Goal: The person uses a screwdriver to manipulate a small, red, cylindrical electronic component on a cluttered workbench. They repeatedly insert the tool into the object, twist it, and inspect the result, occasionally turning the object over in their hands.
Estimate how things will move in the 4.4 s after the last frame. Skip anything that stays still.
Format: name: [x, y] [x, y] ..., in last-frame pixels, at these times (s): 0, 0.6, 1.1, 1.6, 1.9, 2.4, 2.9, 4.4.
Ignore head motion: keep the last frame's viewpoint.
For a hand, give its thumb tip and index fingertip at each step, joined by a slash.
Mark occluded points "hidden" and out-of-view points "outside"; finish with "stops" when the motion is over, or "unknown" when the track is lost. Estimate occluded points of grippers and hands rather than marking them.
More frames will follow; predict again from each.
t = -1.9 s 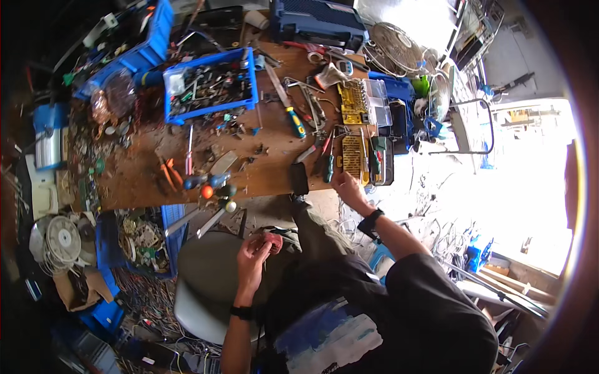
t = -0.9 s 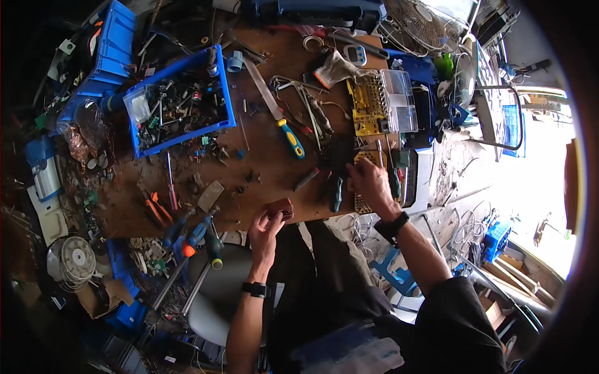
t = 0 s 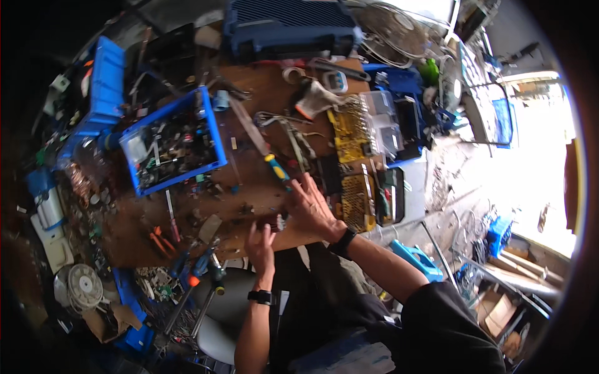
black-handled screwdriver: [381, 199] [380, 197] [380, 195] [381, 215] [324, 242] [307, 243] [301, 228] [309, 239]
left hand: [266, 226]/[258, 219] [261, 224]/[253, 217] [263, 227]/[260, 221] [266, 229]/[257, 220] [265, 237]/[256, 226] [283, 236]/[269, 219] [285, 232]/[276, 219] [273, 219]/[271, 217]
right hand: [291, 203]/[288, 184] [376, 210]/[378, 205] [375, 204]/[380, 194] [384, 225]/[384, 209] [326, 250]/[324, 236] [307, 244]/[302, 235] [300, 235]/[306, 230] [298, 234]/[301, 235]

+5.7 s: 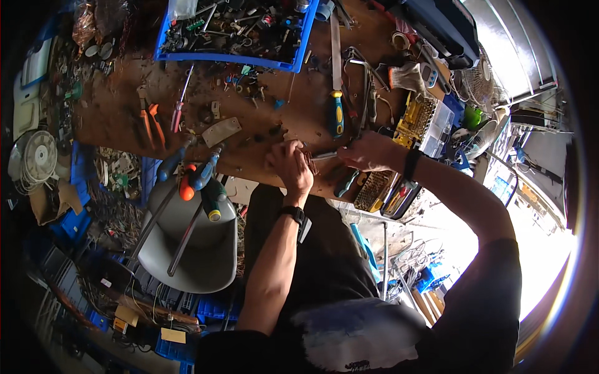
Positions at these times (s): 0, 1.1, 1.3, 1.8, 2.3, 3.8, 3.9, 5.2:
small red copper-coil component: [308, 161] [310, 164] [312, 162] [317, 165] stops
black-handled screwdriver: [341, 154] [330, 188] [326, 188] [327, 190] [332, 199] [337, 151] [336, 151] [338, 195]
left hand: [298, 149]/[300, 145] [304, 146]/[300, 146] [301, 147]/[298, 145] [307, 151]/[306, 145] [310, 156]/[310, 151] stops
right hand: [346, 162]/[345, 153] [333, 200]/[331, 182] [330, 206]/[329, 179] [327, 212]/[329, 182] [332, 213]/[331, 191] [338, 154]/[341, 156] [338, 153]/[342, 154] [337, 196]/[332, 185]

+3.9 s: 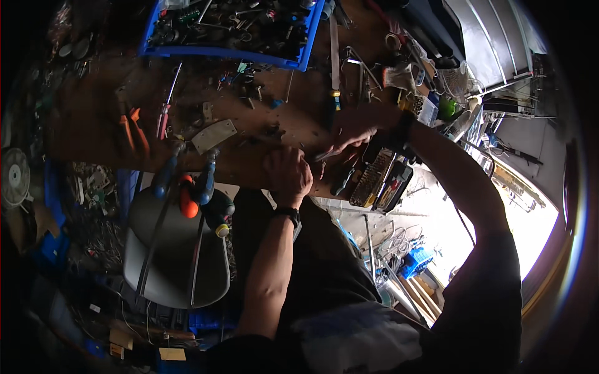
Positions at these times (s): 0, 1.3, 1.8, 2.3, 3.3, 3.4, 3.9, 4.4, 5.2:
black-handled screwdriver: [333, 150] [339, 194] [340, 195] [329, 190] [331, 147] [333, 149] [338, 192] [334, 186] [345, 188]
left hand: [301, 157]/[301, 155] [301, 156]/[300, 153] [302, 156]/[301, 153] [301, 155]/[300, 152] [306, 164]/[304, 154] [306, 162]/[304, 152] [306, 172]/[297, 158] [310, 168]/[297, 154] [315, 173]/[302, 158]
right hand: [336, 152]/[339, 152] [339, 196]/[332, 185] [339, 196]/[334, 185] [334, 204]/[329, 180] [326, 154]/[332, 149] [329, 156]/[333, 152] [339, 198]/[336, 183] [338, 192]/[338, 188] [349, 197]/[342, 181]

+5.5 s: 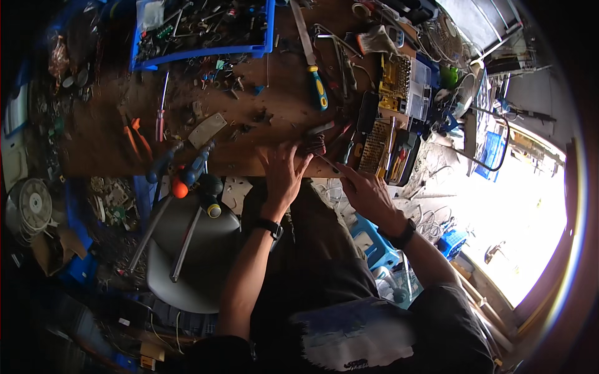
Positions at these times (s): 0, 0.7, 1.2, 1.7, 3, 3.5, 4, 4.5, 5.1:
black-handled screwdriver: [343, 175] [337, 175] [335, 172] [328, 172] [319, 135] [314, 124] [361, 168] [343, 184] [348, 186]
right hand: [345, 180]/[338, 162] [337, 183]/[333, 162] [334, 179]/[332, 162] [327, 181]/[328, 164] [321, 140]/[327, 143] [293, 117]/[296, 120] [361, 173]/[356, 164] [341, 188]/[338, 170] [345, 188]/[342, 174]

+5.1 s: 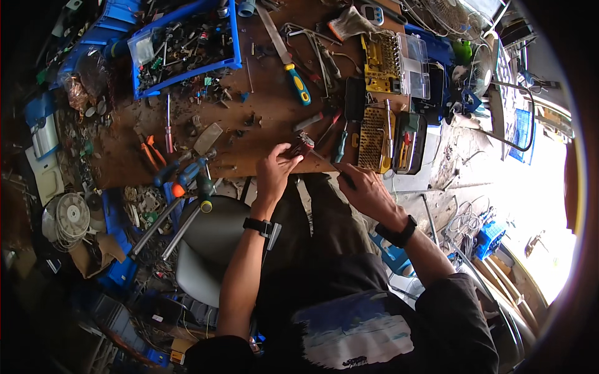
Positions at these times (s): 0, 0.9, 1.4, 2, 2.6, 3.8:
small red copper-coil component: [300, 146] [286, 156] [289, 160] [290, 161] [294, 160] [290, 149]
black-handled screwdriver: [344, 177] [332, 194] [329, 184] [319, 177] [313, 186] [311, 161]
left hand: [300, 156]/[291, 144] [293, 167]/[279, 140] [286, 156]/[279, 144] [280, 147]/[279, 146] [282, 149]/[284, 147] [277, 141]/[272, 142]
right hand: [340, 180]/[338, 166] [327, 197]/[327, 182] [323, 187]/[320, 175] [319, 180]/[320, 177] [306, 182]/[311, 181] [318, 177]/[312, 154]

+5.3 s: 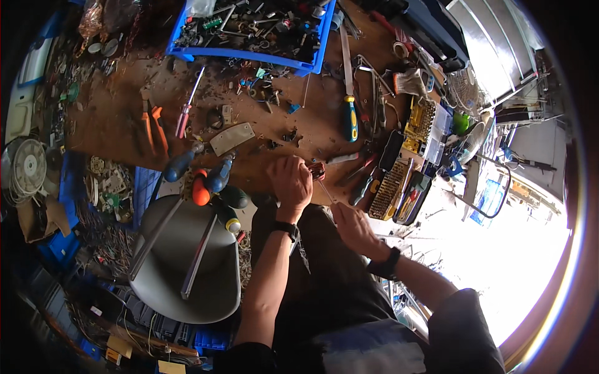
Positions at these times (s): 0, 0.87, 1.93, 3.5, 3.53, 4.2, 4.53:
small red copper-coil component: [316, 171] [318, 168] [317, 160] [303, 157] [303, 157] [305, 157] [310, 157]
black-handled screwdriver: [334, 202] [340, 193] [337, 165] [354, 173] [354, 172] [345, 158] [346, 145]
left hand: [304, 165]/[302, 164] [310, 165]/[306, 164] [308, 160]/[305, 160] [300, 170]/[289, 146] stops
right hand: [332, 212]/[334, 211] [339, 204]/[345, 214] [332, 170]/[343, 184] [352, 177]/[349, 169] [352, 177]/[348, 167] [347, 163]/[340, 157] [345, 149]/[346, 146]

